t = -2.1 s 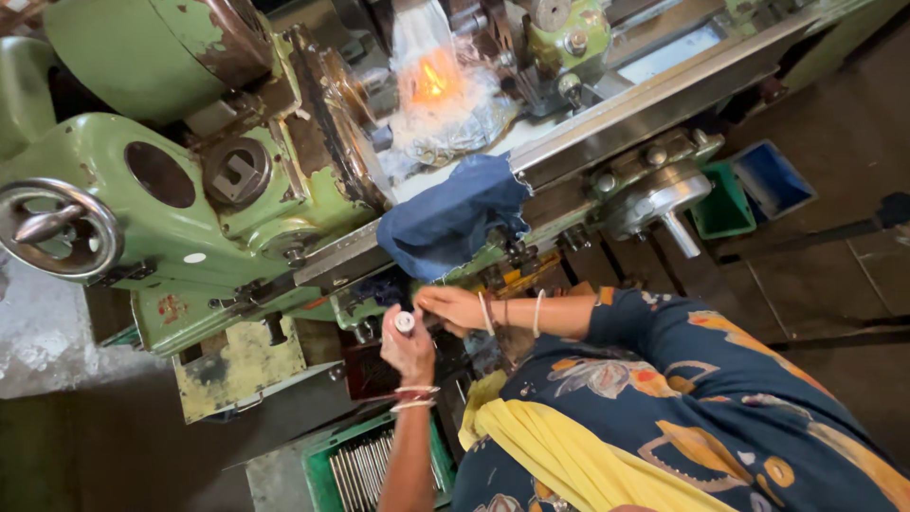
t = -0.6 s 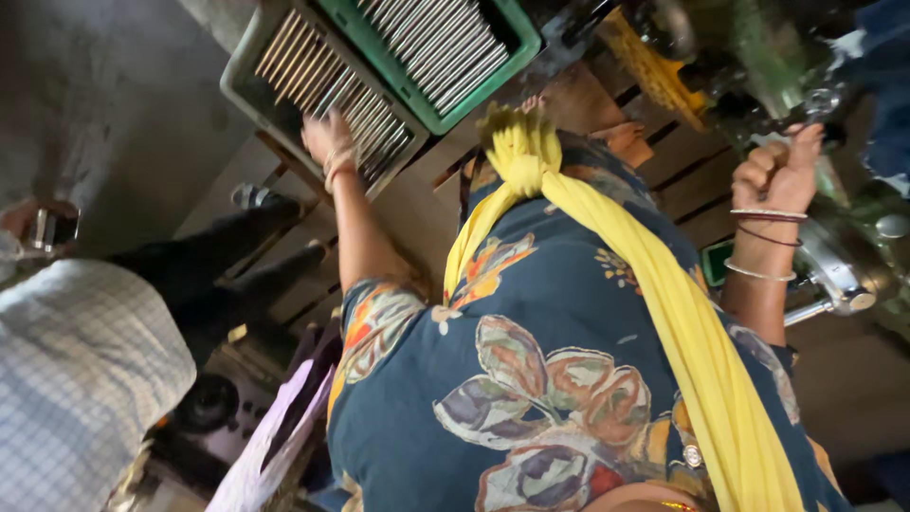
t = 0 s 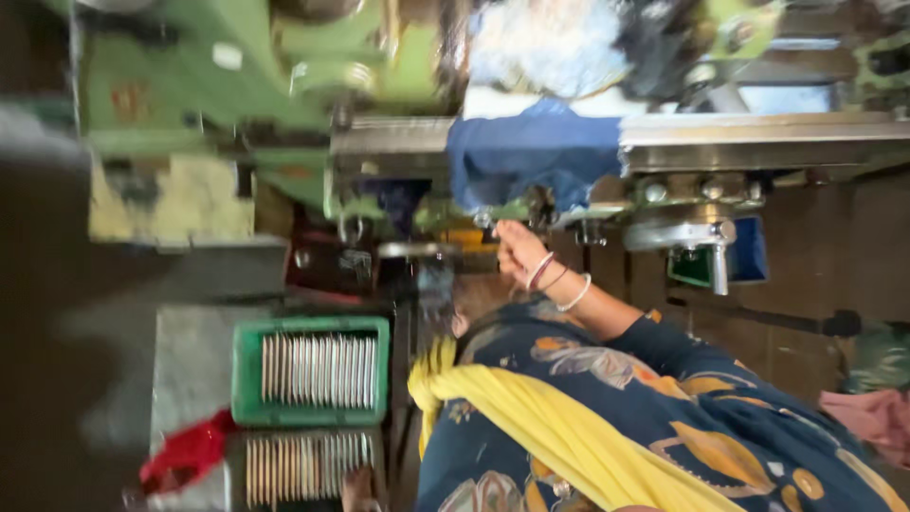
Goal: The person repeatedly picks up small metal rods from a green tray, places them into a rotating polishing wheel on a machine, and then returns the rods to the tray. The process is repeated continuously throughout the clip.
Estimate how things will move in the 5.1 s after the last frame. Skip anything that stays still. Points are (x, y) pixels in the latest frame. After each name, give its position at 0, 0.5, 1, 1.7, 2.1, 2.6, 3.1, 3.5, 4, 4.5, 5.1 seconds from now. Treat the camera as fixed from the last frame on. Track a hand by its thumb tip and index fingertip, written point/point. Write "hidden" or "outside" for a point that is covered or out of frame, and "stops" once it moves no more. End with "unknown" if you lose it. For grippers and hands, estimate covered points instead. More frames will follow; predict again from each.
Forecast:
small metal ring spanner: (488, 223) (487, 232) (453, 230) (487, 229) (440, 235) (502, 235) (572, 234) hidden hidden hidden hidden
metal driving dog clamp: hidden hidden hidden (471, 225) (435, 241) (475, 237) (451, 246) outside outside outside outside
small steel rod: hidden hidden hidden (463, 269) (433, 311) (426, 292) (418, 273) hidden hidden hidden hidden
left hand: (369, 456)/(368, 459) (329, 398)/(328, 401) (359, 268)/(364, 269) (473, 231)/(476, 214) (445, 234)/(433, 221) (481, 232)/(467, 234) (473, 224)/(454, 243) outside outside outside outside
right hand: (501, 223)/(501, 233) (498, 230)/(497, 242) (467, 225)/(465, 238) (499, 229)/(495, 231) (451, 223)/(441, 228) (475, 228)/(494, 254) (573, 235)/(571, 241) outside outside outside outside

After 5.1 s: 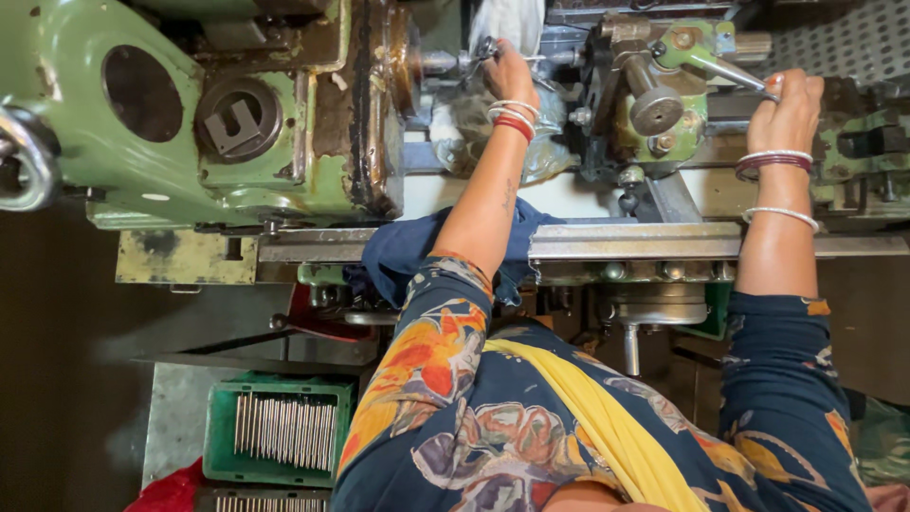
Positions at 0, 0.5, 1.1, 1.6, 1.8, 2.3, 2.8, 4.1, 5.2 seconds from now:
small metal ring spanner: hidden hidden hidden hidden hidden hidden hidden (467, 272) (483, 256)
tailstock lever with black knob: (729, 73) (733, 71) (735, 70) (716, 87) (738, 82) (751, 66) stops
metal driving dog clamp: (488, 50) (494, 46) (468, 64) (462, 63) (460, 66) (467, 55) stops
metal driving dog clamp: (465, 63) hidden hidden hidden hidden hidden (217, 251) hidden hidden
small steel rod: (526, 58) (528, 60) (513, 93) (514, 85) (511, 88) (385, 165) (239, 254) hidden (324, 487)
small steel rod: hidden (509, 55) (503, 73) (505, 63) (504, 66) (507, 48) stops
left hand: (493, 20)/(501, 34) (498, 13)/(513, 39) (465, 31)/(480, 41) (454, 23)/(471, 21) (453, 23)/(472, 23) (555, 80)/(545, 70) (239, 254)/(231, 241) (368, 378)/(354, 366) (350, 472)/(333, 461)
right hand: (780, 91)/(772, 82) (774, 84)/(767, 93) (780, 74)/(775, 77) (751, 120)/(757, 99) (788, 107)/(787, 76) (714, 255)/(720, 248) (583, 332)/(582, 326) (481, 277)/(484, 279) (496, 258)/(499, 263)

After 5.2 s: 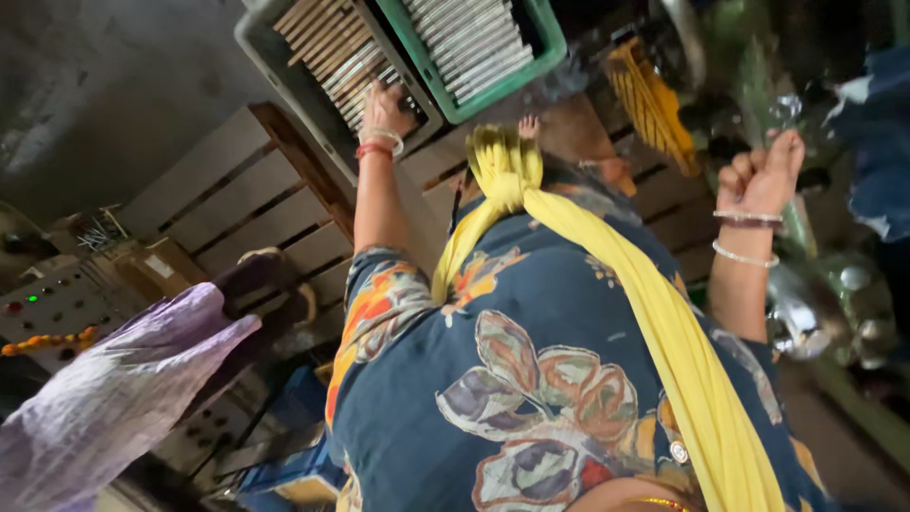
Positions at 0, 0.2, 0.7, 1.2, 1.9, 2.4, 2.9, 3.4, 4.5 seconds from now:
small metal ring spanner: (786, 114) (782, 115) (757, 114) (712, 62) (779, 109) hidden hidden hidden hidden
metal driving dog clamp: hidden hidden hidden (716, 53) (779, 90) (739, 115) (710, 169) (657, 145) outside
small steel rod: hidden hidden hidden (679, 75) (706, 116) (639, 142) (733, 108) (667, 98) outside
left hand: (413, 109)/(408, 81) (409, 111)/(409, 95) (379, 68)/(379, 59) (708, 59)/(742, 29) (777, 96)/(791, 84) (753, 134)/(758, 109) (744, 175)/(722, 159) (688, 156)/(669, 138) outside
right hand: (795, 134)/(779, 140) (791, 131)/(772, 139) (772, 122)/(751, 130) (721, 79)/(714, 82) (785, 117)/(770, 118) (745, 113)/(721, 123) (701, 136)/(662, 174) (710, 152)/(700, 158) outside

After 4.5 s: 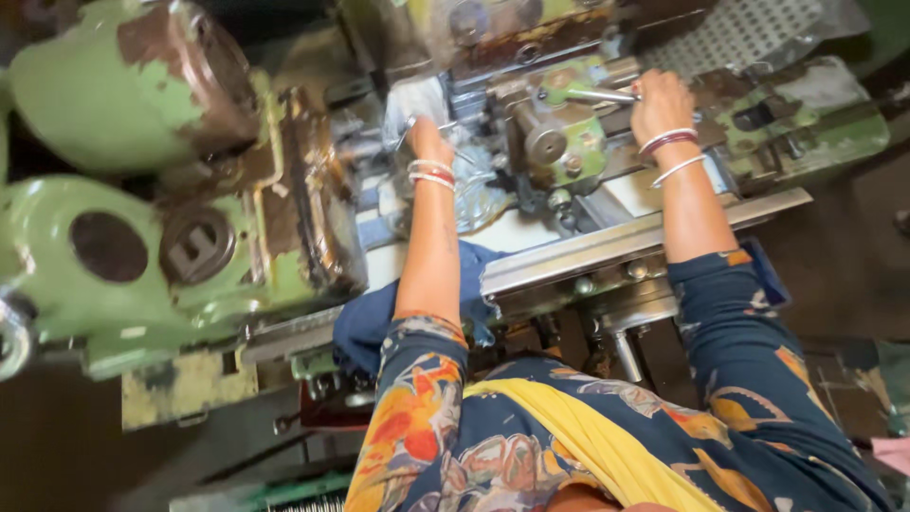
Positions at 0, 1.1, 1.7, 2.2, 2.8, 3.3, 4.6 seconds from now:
metal driving dog clamp: (409, 128) (398, 133) (397, 133) (399, 132) (395, 143) (393, 144) (387, 148)
small steel rod: (452, 151) hidden (437, 144) (437, 144) (433, 142) (427, 140) (423, 136)
left hand: (417, 101)/(424, 105) (397, 114)/(411, 118) (396, 112)/(407, 119) (400, 108)/(412, 116) (396, 117)/(407, 128) (384, 122)/(407, 122) (459, 150)/(449, 153)
right hand: (634, 70)/(639, 66) (640, 79)/(636, 78) (642, 83)/(639, 81) (644, 86)/(641, 87) (644, 103)/(643, 99) (646, 84)/(641, 95) unknown

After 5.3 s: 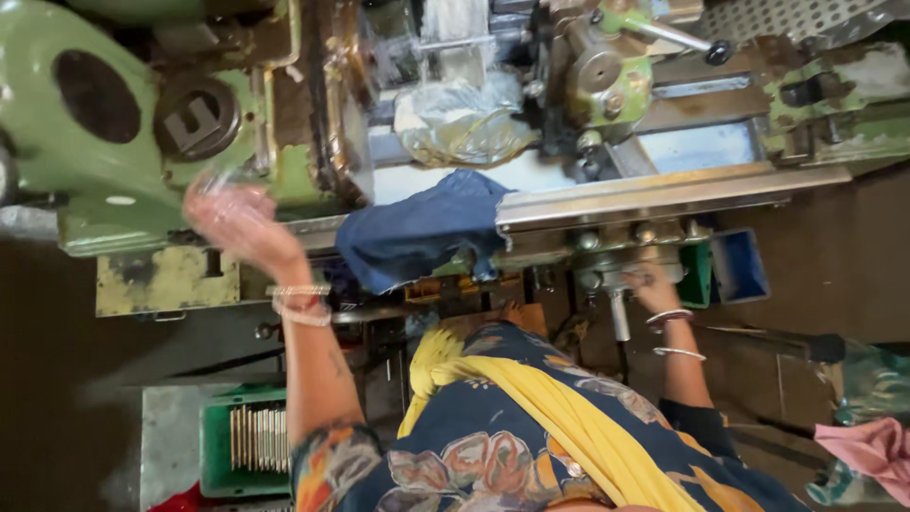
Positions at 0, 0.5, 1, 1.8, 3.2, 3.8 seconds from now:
small metal ring spanner: hidden (413, 292) (386, 320) (416, 283) (489, 258) (447, 265)
metal driving dog clamp: (210, 185) (391, 309) (359, 340) (369, 333) hidden hidden
small steel rod: (235, 182) (391, 321) (375, 338) hidden outside hidden
left hand: (227, 196)/(219, 182) (401, 308)/(386, 297) (374, 335)/(354, 320) (381, 340)/(372, 338) outside outside/(328, 508)
right hand: (625, 272)/(633, 265) (429, 288)/(430, 299) (393, 316)/(399, 328) (426, 278)/(431, 282) (496, 257)/(502, 265) (458, 267)/(465, 273)

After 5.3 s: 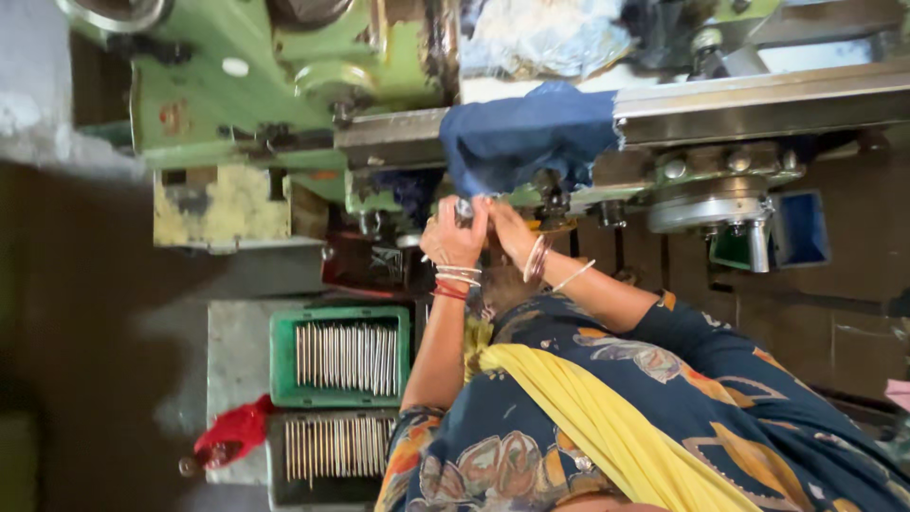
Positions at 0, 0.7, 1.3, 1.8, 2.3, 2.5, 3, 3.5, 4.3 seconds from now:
metal driving dog clamp: (464, 210) (505, 208) outside outside outside outside outside outside outside
small steel rod: (445, 239) (500, 209) outside outside outside outside outside outside outside
left hand: (481, 201)/(461, 205) (533, 182)/(498, 202) outside outside outside outside outside outside outside
right hand: (488, 204)/(478, 217) (595, 223)/(597, 226) outside outside outside outside outside outside outside

